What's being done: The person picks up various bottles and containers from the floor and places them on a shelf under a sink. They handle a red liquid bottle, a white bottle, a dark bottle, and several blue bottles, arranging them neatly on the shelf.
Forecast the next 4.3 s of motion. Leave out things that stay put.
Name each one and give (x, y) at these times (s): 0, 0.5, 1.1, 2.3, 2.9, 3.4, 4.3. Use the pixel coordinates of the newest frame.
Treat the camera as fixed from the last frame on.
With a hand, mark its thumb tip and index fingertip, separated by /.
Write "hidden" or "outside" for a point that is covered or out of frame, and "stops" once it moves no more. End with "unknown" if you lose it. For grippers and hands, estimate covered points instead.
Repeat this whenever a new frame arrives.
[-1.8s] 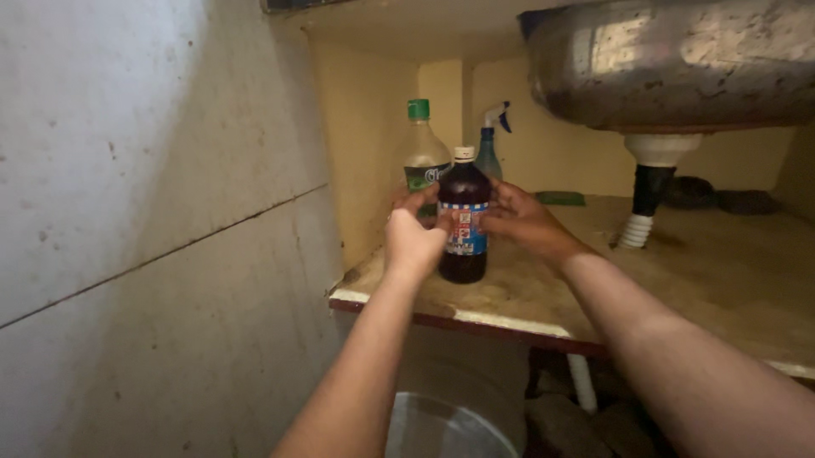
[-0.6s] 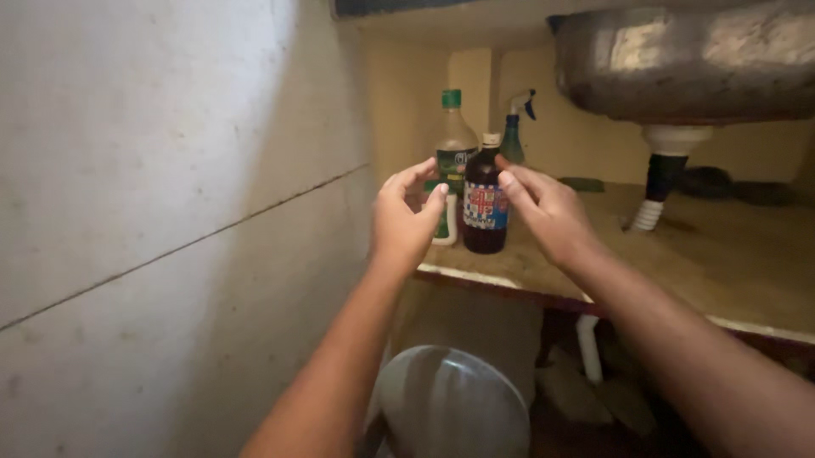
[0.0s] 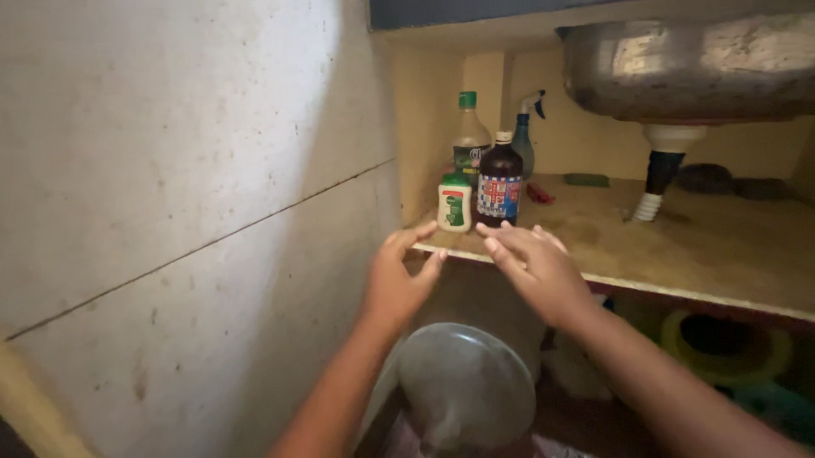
left hand: (442, 253)/(433, 225) (487, 343)/(480, 305) (555, 432)/(547, 391) outside outside outside outside
right hand: (493, 246)/(483, 227) (529, 362)/(514, 337) outside/(592, 445) outside outside outside outside

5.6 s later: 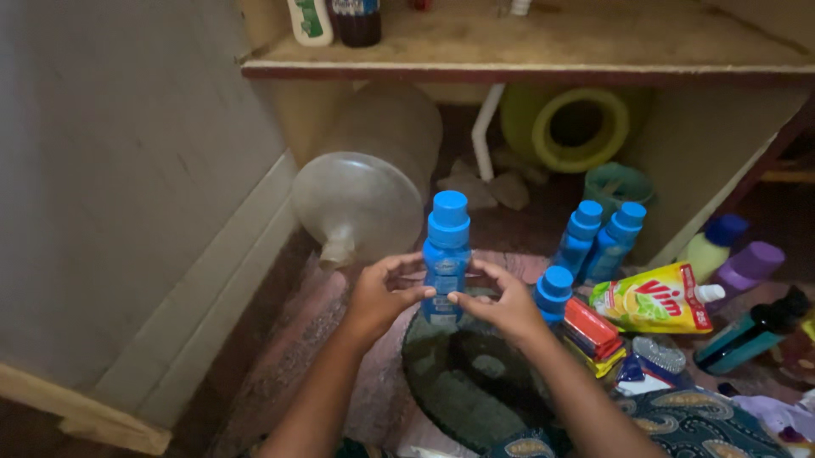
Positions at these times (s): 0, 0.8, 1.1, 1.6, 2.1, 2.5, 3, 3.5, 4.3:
blue Softouch bottle: (446, 258) (446, 235) (450, 227) (431, 182) (415, 29) (410, 8) outside outside outside
left hand: (431, 294)/(425, 257) (437, 264)/(426, 237) (432, 260)/(431, 225) (428, 215)/(409, 181) (412, 80)/(391, 52) (402, 55)/(390, 30) outside (376, 1)/outside (370, 4)/outside
right hand: (455, 299)/(464, 265) (437, 285)/(453, 231) (445, 273)/(452, 224) (439, 230)/(448, 182) (422, 99)/(426, 43) (419, 72)/(426, 22) (402, 10)/outside (396, 22)/outside (392, 33)/outside

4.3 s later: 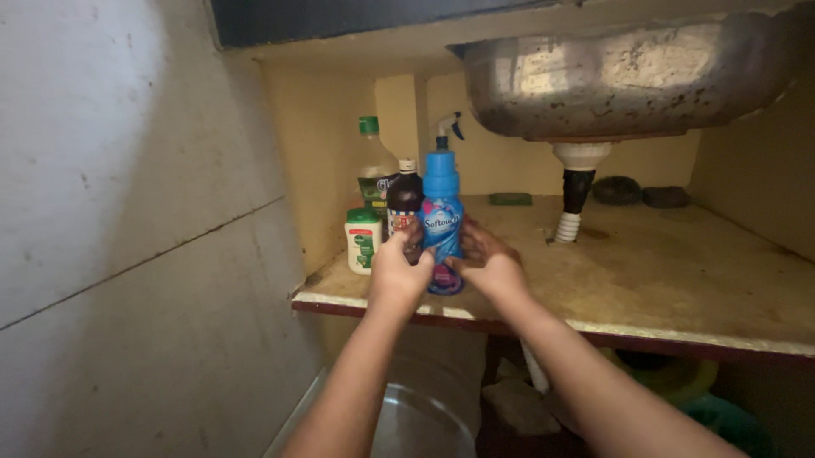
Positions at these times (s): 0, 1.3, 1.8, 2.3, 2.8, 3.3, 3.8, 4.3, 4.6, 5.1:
small white Dettol bottle: (363, 240) (363, 240) (363, 240) (363, 240) (369, 237) (362, 236) (348, 241) (324, 236) stops
blue Softouch bottle: (442, 224) (427, 226) (425, 226) (425, 228) (426, 225) (419, 225) (410, 231) (381, 229) (373, 226) (356, 225)
left hand: (431, 249)/(417, 221) (415, 263)/(403, 235) (413, 267)/(400, 238) (371, 267)/(366, 240) (379, 265)/(340, 251) (367, 251)/(351, 239) (342, 254)/(333, 234) (327, 266)/(315, 251) (349, 264)/(343, 257) (354, 277)/(334, 267)
right hand: (448, 264)/(461, 222) (436, 268)/(450, 231) (440, 270)/(452, 233) (433, 275)/(450, 240) (425, 278)/(446, 245) (420, 281)/(443, 251) (411, 284)/(433, 252) (387, 283)/(407, 254) (377, 281)/(402, 263) (408, 259)/(446, 218)

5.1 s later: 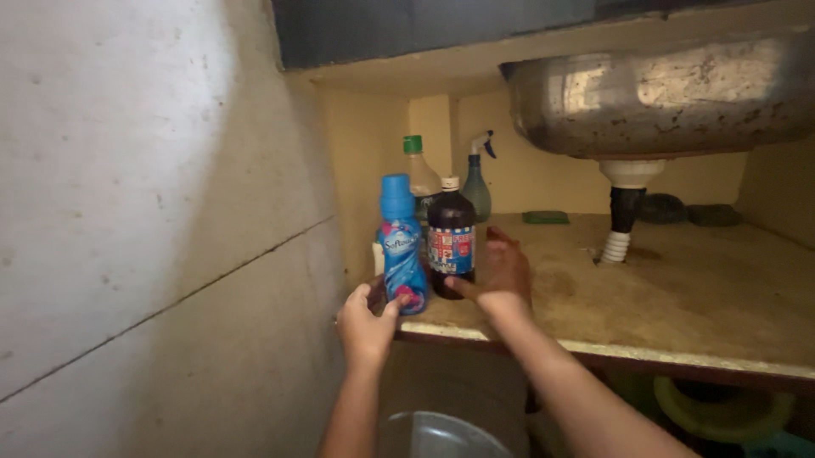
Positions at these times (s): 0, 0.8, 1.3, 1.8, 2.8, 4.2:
dark brown phenyl bottle: (451, 242) (440, 245) (438, 245) (439, 244) (431, 250) (431, 250)
blue Softouch bottle: (401, 246) (398, 242) (395, 239) (392, 238) (390, 239) (386, 252)
left hand: (400, 299)/(379, 289) (412, 300)/(380, 293) (393, 299)/(375, 285) (378, 300)/(375, 283) (373, 305)/(367, 291) (374, 300)/(350, 275)
right hand: (454, 280)/(493, 238) (438, 294)/(459, 256) (442, 293)/(452, 257) (445, 293)/(448, 263) (458, 275)/(476, 244) (464, 285)/(470, 255)

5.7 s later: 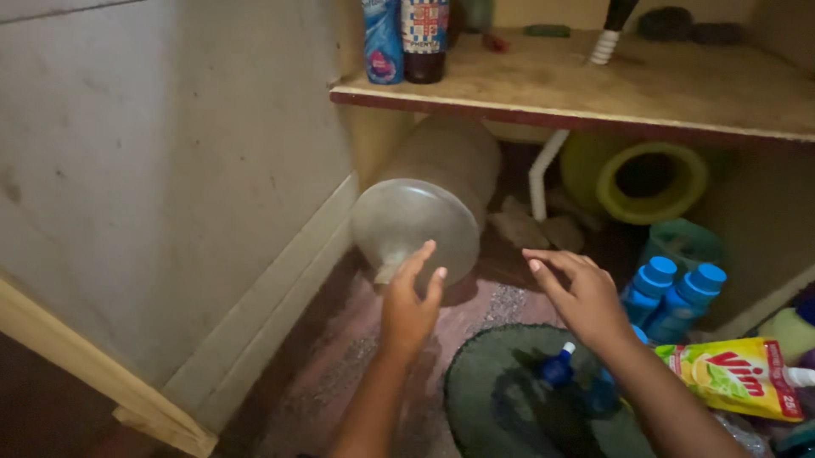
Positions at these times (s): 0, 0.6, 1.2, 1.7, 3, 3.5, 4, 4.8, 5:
small blue Ujala bottle with white cap: (558, 368) (558, 368) hidden hidden (535, 298) (526, 297) stops
left hand: (440, 270)/(431, 243) (532, 327)/(519, 306) (559, 330)/(549, 327) (565, 345)/(555, 345) (523, 307)/(521, 300) (517, 312)/(510, 305) (520, 310)/(515, 299) stops
right hand: (537, 268)/(530, 253) (556, 327)/(548, 311) (559, 319)/(552, 305) (563, 311)/(555, 296) (550, 305)/(557, 292) (539, 305)/(542, 291) (533, 309)/(537, 290) stops

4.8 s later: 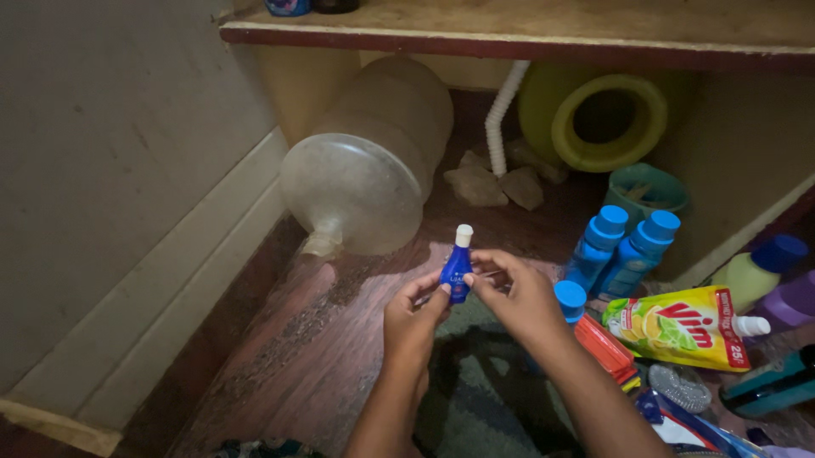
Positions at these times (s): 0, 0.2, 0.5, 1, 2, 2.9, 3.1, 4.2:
small blue Ujala bottle with white cap: (457, 267) (456, 266) (455, 266) (456, 263) (453, 252) (456, 237) (456, 229) (611, 119)
left hand: (447, 287)/(444, 275) (446, 287)/(443, 272) (444, 288)/(442, 272) (442, 277)/(441, 266) (442, 271)/(438, 253) (440, 257)/(437, 238) (440, 253)/(435, 229) (571, 168)/(555, 108)
right hand: (470, 283)/(473, 259) (470, 280)/(469, 256) (469, 279)/(467, 257) (470, 277)/(467, 253) (471, 273)/(469, 248) (478, 259)/(474, 233) (484, 254)/(478, 224) (686, 173)/(651, 96)

